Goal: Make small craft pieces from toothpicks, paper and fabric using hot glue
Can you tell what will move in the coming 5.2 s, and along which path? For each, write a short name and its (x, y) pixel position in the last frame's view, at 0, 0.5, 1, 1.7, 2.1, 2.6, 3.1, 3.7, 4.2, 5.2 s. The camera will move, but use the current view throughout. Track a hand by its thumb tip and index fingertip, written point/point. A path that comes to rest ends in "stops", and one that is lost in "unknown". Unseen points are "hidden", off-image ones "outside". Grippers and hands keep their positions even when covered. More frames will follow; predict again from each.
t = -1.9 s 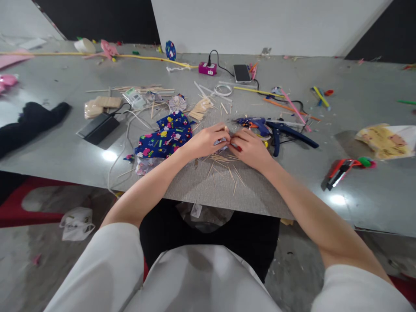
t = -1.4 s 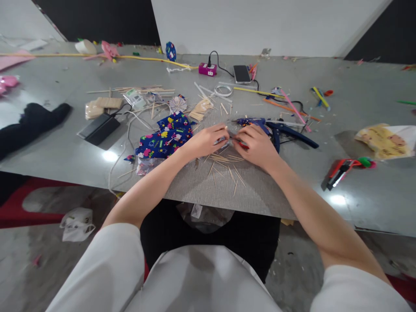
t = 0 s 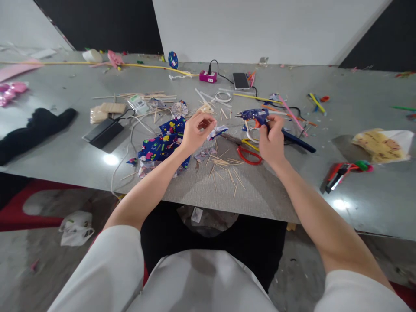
blue hot glue gun: (256, 115) (253, 119) (253, 120) (251, 121) (253, 121) (253, 123) stops
right hand: (262, 125)/(265, 115) (249, 130)/(254, 130) (247, 133)/(253, 128) (246, 134)/(251, 127) (247, 133)/(254, 127) (245, 134)/(254, 127) (246, 134)/(254, 124) (247, 134)/(253, 129) stops

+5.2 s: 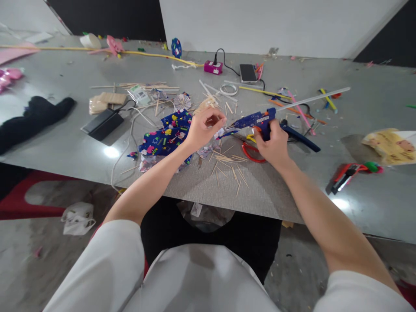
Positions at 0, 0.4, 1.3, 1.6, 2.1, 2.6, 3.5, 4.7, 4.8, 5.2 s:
blue hot glue gun: (258, 119) (258, 119) (256, 121) (255, 121) (255, 121) (263, 109) (249, 120) stops
small blue patterned fabric canopy: (228, 134) (228, 134) (228, 134) (228, 134) (228, 134) (228, 134) (236, 139) (236, 140) (236, 140) (233, 124)
thin wooden stick: hidden hidden hidden hidden hidden (223, 121) (231, 130) hidden hidden hidden
left hand: (227, 121)/(224, 122) (226, 121)/(224, 122) (225, 121)/(224, 122) (224, 121)/(224, 122) (223, 120)/(223, 121) (225, 115)/(221, 118) (234, 125)/(229, 127) (237, 130)/(234, 132) (237, 130)/(234, 132) (229, 125)/(230, 126)
right hand: (253, 131)/(259, 125) (253, 131)/(258, 124) (252, 132)/(256, 124) (253, 132)/(256, 121) (252, 132)/(257, 128) (259, 123)/(264, 123) (238, 146)/(240, 137) (242, 141)/(241, 138) (242, 140)/(242, 136) (241, 138)/(241, 144)

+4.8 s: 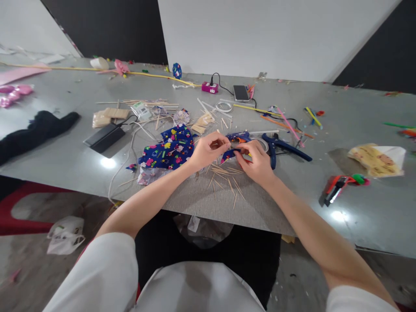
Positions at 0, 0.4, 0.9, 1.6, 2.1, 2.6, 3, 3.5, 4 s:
small blue patterned fabric canopy: (229, 154) (226, 141) (231, 144) (230, 157) (226, 159) stops
left hand: (231, 145)/(228, 146) (224, 140)/(224, 141) (229, 147)/(230, 147) (232, 150)/(231, 151) (233, 152)/(231, 152) (226, 147)/(231, 151) stops
right hand: (236, 154)/(236, 150) (235, 152)/(235, 157) (234, 153)/(233, 149) (228, 159)/(232, 152) (231, 154)/(231, 154) (230, 157)/(230, 157) (227, 162)/(228, 160) stops

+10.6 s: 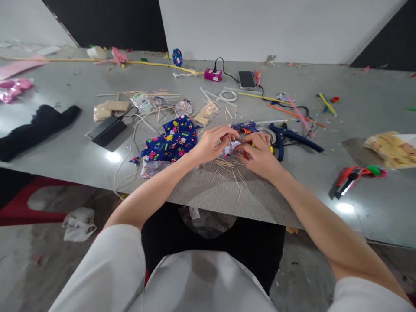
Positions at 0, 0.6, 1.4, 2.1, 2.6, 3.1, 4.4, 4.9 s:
small blue patterned fabric canopy: (231, 148) (231, 149) (230, 150) (231, 151) (231, 149) (231, 147) (239, 130) (248, 130)
left hand: (229, 136)/(238, 139) (230, 137)/(238, 139) (229, 138)/(239, 141) (229, 139)/(239, 141) (229, 139)/(237, 141) (228, 139)/(238, 136) (225, 122)/(219, 121) (229, 124)/(221, 125)
right hand: (235, 153)/(233, 152) (235, 154)/(232, 153) (233, 154)/(233, 151) (234, 153)/(234, 148) (235, 153)/(235, 143) (242, 149)/(238, 140) (250, 143)/(247, 134) (254, 139)/(252, 133)

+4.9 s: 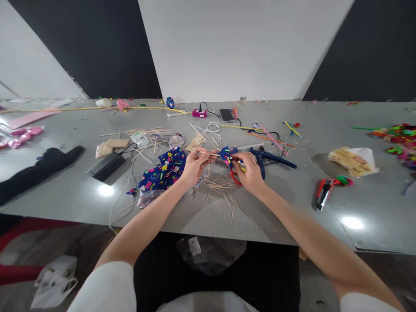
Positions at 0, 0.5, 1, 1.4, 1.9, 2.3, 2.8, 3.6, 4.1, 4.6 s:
small blue patterned fabric canopy: (228, 156) (230, 158) (234, 159) (234, 161) (231, 166) (229, 171) stops
thin wooden stick: (209, 153) (212, 156) (223, 160) (220, 166) (220, 175) (220, 182) stops
left hand: (212, 153)/(206, 153) (214, 155)/(208, 156) (220, 162)/(216, 161) (221, 162)/(221, 165) (220, 167)/(220, 161) (220, 170)/(225, 166) stops
right hand: (234, 163)/(231, 159) (236, 162)/(233, 158) (237, 157)/(235, 157) (235, 157)/(233, 157) (231, 163)/(229, 163) (228, 167)/(226, 168) stops

